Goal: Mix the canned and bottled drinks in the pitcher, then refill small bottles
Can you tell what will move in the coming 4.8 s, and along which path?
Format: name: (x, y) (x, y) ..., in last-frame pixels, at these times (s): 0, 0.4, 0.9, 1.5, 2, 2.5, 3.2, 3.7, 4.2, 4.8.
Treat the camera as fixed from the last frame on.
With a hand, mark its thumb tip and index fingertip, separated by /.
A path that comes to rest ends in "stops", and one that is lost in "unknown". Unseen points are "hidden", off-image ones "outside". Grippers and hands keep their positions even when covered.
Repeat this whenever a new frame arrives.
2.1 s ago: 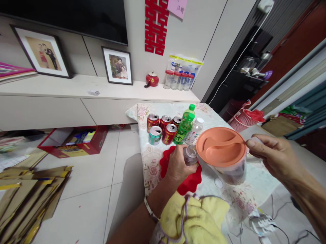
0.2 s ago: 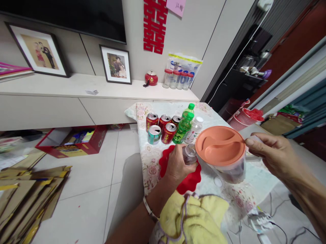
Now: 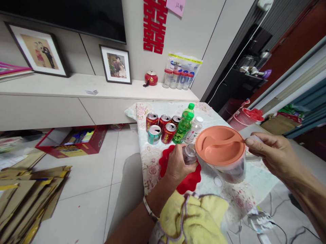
clear pitcher with orange lid: (223, 155) (222, 155) (223, 155) (222, 154) (223, 154) (226, 151) (245, 146) (247, 149) stops
white bottle cap: (218, 182) (218, 182) (218, 182) (218, 182) (218, 182) (218, 182) (218, 182) (218, 182) (218, 182) (211, 177)
right hand: (243, 140)/(257, 152) (243, 139)/(257, 152) (243, 140)/(257, 152) (243, 139)/(258, 152) (243, 140)/(255, 153) (243, 140)/(254, 153) (252, 140)/(257, 155) (253, 147)/(253, 161) (231, 175)/(231, 173) (212, 178)/(209, 169)

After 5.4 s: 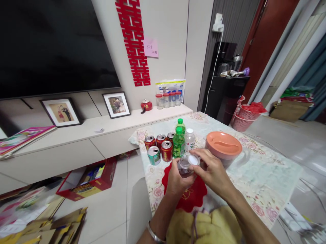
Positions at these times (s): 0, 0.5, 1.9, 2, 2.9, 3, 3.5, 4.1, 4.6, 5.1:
white bottle cap: (193, 160) (194, 161) (185, 159) (185, 159) stops
right hand: (192, 163)/(189, 152) (194, 165)/(186, 153) (186, 162)/(178, 152) (186, 165)/(180, 154) (190, 164)/(181, 170) (190, 164)/(179, 170) (186, 165)/(183, 162) (192, 163)/(183, 164) (183, 164)/(188, 160) (192, 163)/(186, 165)

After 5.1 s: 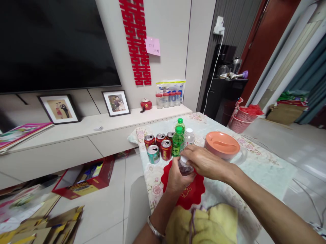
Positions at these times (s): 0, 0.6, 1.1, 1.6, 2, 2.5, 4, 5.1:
small clear plastic bottle: (185, 168) (186, 167) (186, 168) (186, 167) (186, 167) (186, 167) (187, 167) (178, 167)
left hand: (195, 173)/(184, 162) (194, 173)/(184, 163) (195, 173)/(185, 162) (195, 173)/(185, 162) (196, 173)/(185, 161) (197, 173)/(185, 161) (196, 173)/(186, 162) (187, 169)/(176, 158)
right hand: (192, 161)/(185, 163) (192, 161)/(183, 166) (189, 164)/(185, 163) (193, 161)/(184, 163) (189, 163)/(187, 163) (190, 163)/(186, 162) (187, 163)/(188, 162) (196, 166)/(192, 168)

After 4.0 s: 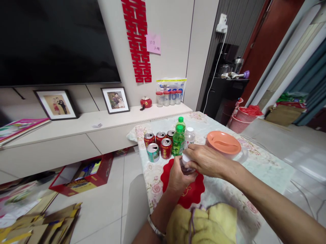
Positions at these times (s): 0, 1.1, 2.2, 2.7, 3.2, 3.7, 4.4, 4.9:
small clear plastic bottle: (187, 167) (178, 166) (180, 168) (185, 169) stops
white bottle cap: (186, 158) hidden (195, 162) (189, 160) (186, 161) stops
left hand: (197, 172)/(186, 161) (187, 169)/(176, 157) (190, 173)/(179, 160) (195, 173)/(184, 161) stops
right hand: (187, 163)/(189, 161) (196, 165)/(192, 167) (195, 165)/(189, 155) (191, 164)/(182, 159) (185, 165)/(181, 161) (190, 164)/(181, 164) (184, 165)/(177, 146) (184, 163)/(177, 150)

